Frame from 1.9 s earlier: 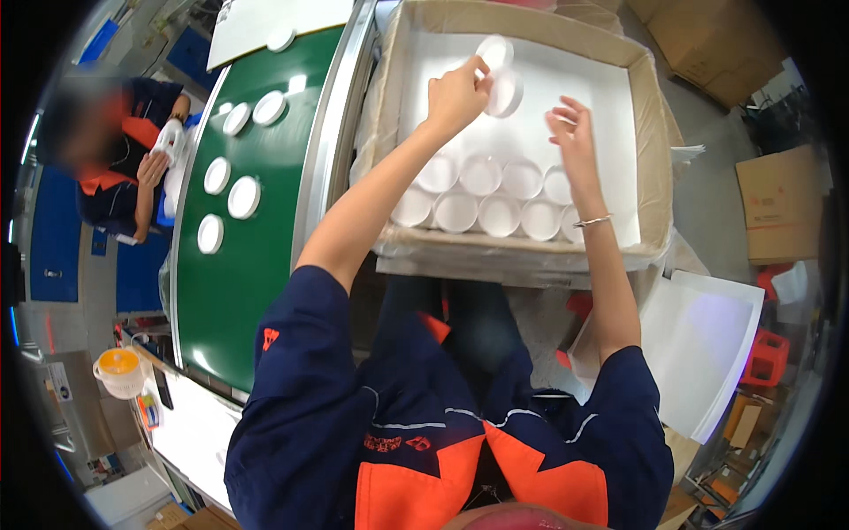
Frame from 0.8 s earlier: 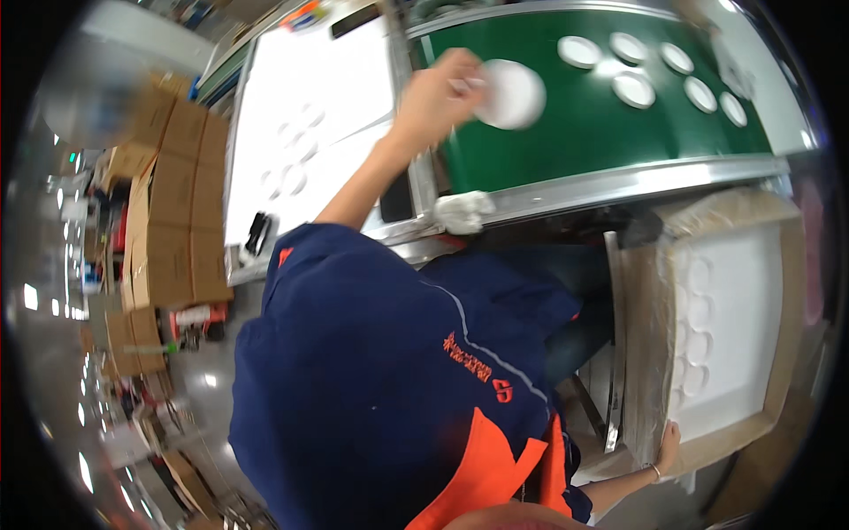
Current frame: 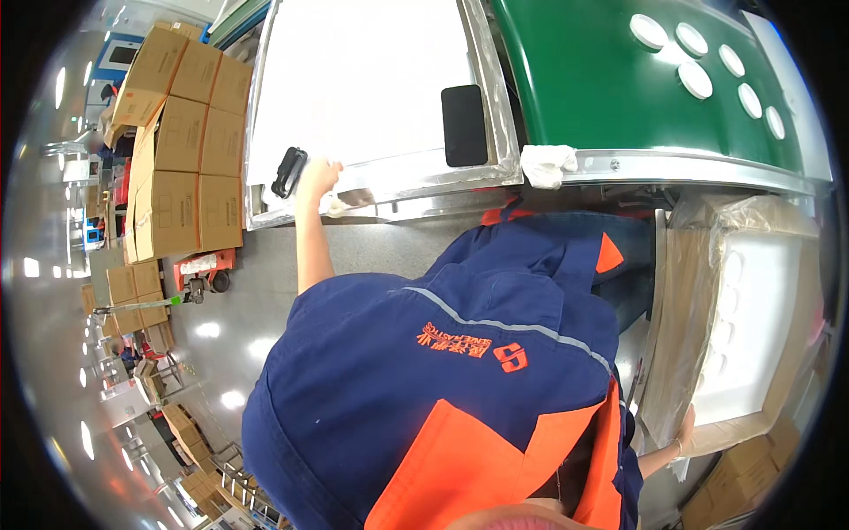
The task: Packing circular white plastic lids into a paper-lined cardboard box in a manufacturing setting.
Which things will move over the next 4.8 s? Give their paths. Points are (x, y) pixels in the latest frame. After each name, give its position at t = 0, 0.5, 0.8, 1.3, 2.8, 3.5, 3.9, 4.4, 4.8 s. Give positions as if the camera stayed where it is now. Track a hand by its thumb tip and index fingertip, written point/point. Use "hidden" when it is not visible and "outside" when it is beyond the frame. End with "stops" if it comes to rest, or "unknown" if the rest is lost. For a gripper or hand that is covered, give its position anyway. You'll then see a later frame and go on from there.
left hand: (340, 156)/(335, 167) (365, 82)/(366, 86) (338, 72)/(342, 73) (384, 25)/(383, 29) (390, 28)/(382, 35) (404, 65)/(406, 69) (345, 94)/(346, 95) (364, 151)/(374, 140) (372, 155)/(367, 147)
right hand: (672, 407)/(665, 415) (692, 404)/(684, 410) (684, 407)/(677, 411) (683, 409)/(675, 414) (683, 408)/(675, 417) (685, 408)/(677, 412) stops

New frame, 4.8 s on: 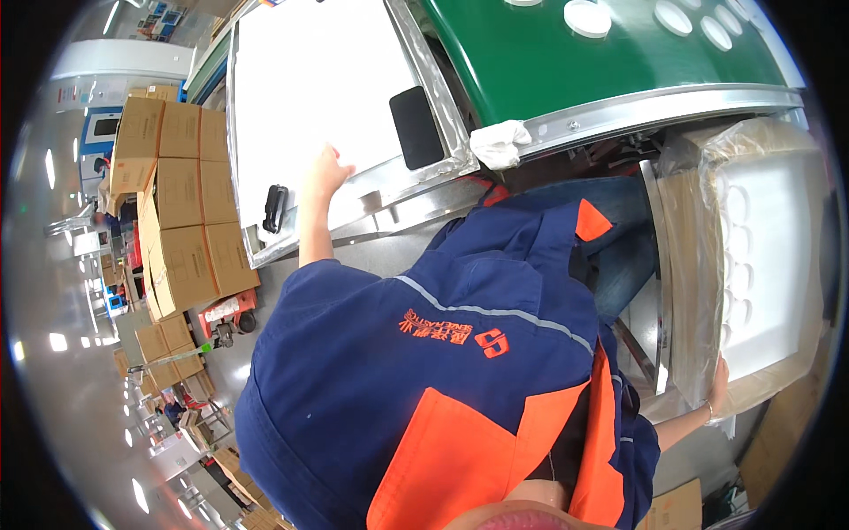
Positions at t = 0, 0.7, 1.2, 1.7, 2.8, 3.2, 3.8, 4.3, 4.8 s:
white round plastic lid: hidden (337, 57) outside outside hidden hidden hidden hidden hidden
bunch of three white lids: (562, 9) (562, 9) (562, 9) (562, 9) outside (534, 13) (529, 18) (520, 17) (764, 158)
left hand: (348, 173)/(342, 167) (331, 65)/(318, 60) outside outside (528, 5)/outside (519, 14)/outside (535, 27)/(535, 2) (503, 20)/(502, 13) (737, 110)/(754, 137)

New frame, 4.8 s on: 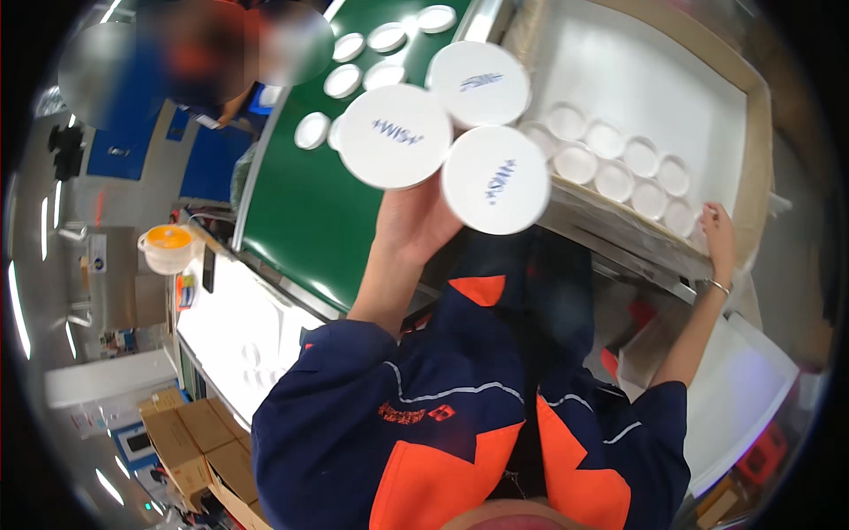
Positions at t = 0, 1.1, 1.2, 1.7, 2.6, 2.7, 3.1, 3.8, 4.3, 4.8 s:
bunch of three white lids: (458, 132) (624, 142) (623, 147) (623, 153) (614, 153) (619, 149) (585, 40) (589, 80) stops
bunch of four white lids: (355, 85) (355, 85) (355, 85) (355, 85) (355, 85) (355, 85) (355, 85) (355, 85) (327, 153) (325, 155)
left hand: (401, 142)/(446, 119) (591, 135)/(627, 120) (587, 142)/(625, 128) (587, 150)/(628, 135) (583, 141)/(624, 128) (594, 143)/(625, 130) (591, 54)/(584, 42) (523, 85)/(519, 56) (318, 172)/(304, 157) (323, 166)/(328, 128)
right hand: (709, 210)/(708, 206) (726, 208)/(723, 204) (725, 208)/(722, 204) (724, 208)/(721, 204) (697, 251)/(694, 165) (638, 309)/(632, 207) (723, 208)/(713, 200) (708, 205)/(704, 205) stops

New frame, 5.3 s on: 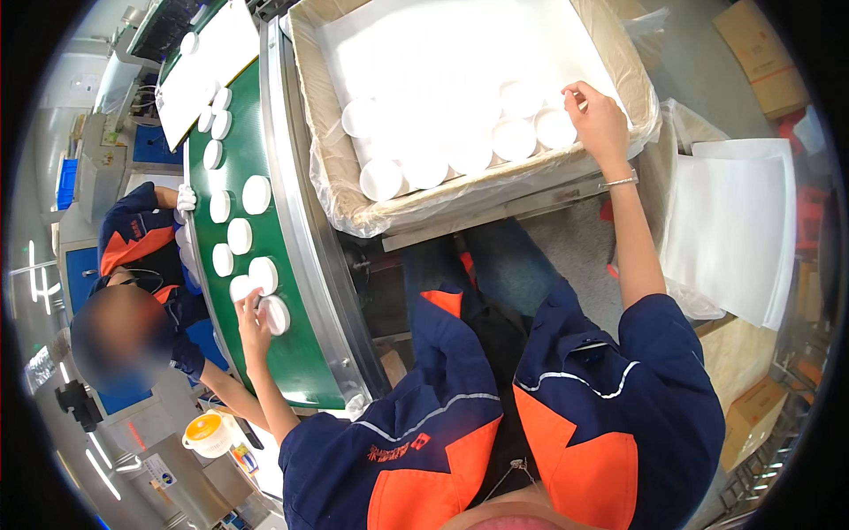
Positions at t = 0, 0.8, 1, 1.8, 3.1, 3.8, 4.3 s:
bunch of four white lids: (259, 298) (479, 135) (539, 122) (511, 117) (508, 110) (459, 47) (521, 49)
left hand: (263, 310)/(257, 288) (414, 159)/(450, 109) (459, 140)/(528, 107) (431, 142)/(512, 91) (429, 144)/(503, 101) (468, 53)/(466, 32) (543, 43)/(539, 41)

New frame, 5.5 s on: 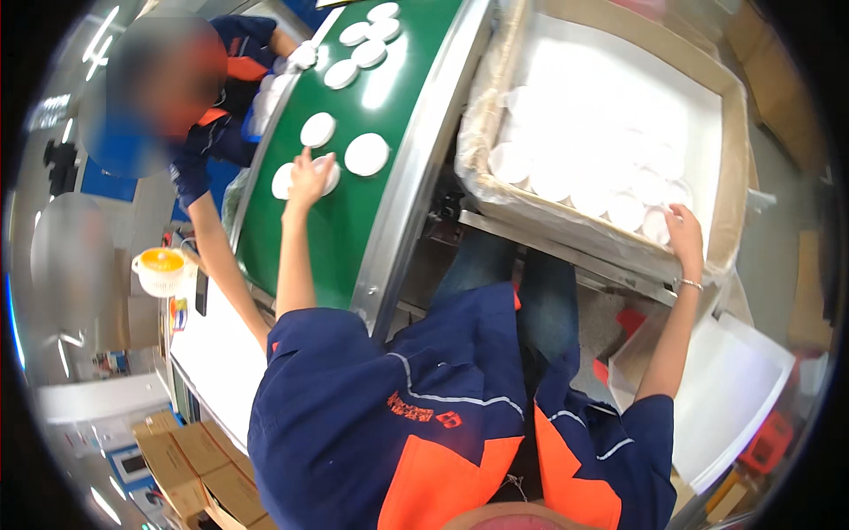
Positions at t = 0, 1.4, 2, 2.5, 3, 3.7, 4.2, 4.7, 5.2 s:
bunch of four white lids: (324, 159) (317, 191) (328, 195) (404, 147) (479, 101) (551, 63) (602, 90) (666, 147) (661, 176)
left hand: (329, 158)/(300, 145) (305, 193)/(305, 188) (332, 198)/(341, 182) (364, 173)/(385, 149) unknown

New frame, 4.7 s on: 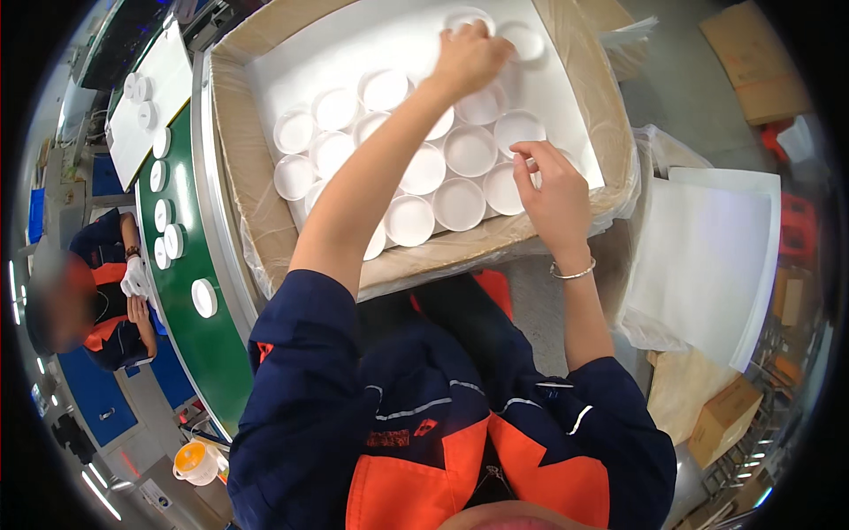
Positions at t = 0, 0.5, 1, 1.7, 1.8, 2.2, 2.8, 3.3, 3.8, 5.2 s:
bunch of four white lids: (486, 64) (497, 101) (482, 90) (464, 75) (464, 75) (464, 75) hidden hidden hidden hidden
pair of white lids: hidden (194, 301) (194, 301) (204, 297) (202, 300) (203, 303) (301, 275) (372, 202) (452, 39) (473, 56)
left hand: (504, 55)/(507, 49) (533, 154)/(542, 135) (505, 146)/(518, 113) (213, 296)/(188, 292) (209, 300)/(188, 293) (200, 306)/(189, 297) (252, 286)/(293, 241) (305, 217)/(373, 161) (461, 39)/(457, 36) (193, 234)/(175, 224)
right hand: (524, 160)/(521, 152) (524, 156)/(525, 152) (521, 96)/(516, 68) (545, 92)/(555, 89) (546, 90)/(555, 87) (544, 91)/(550, 85) (530, 101)/(537, 94) (516, 113)/(525, 97) (503, 121)/(512, 104) (524, 104)/(518, 92)

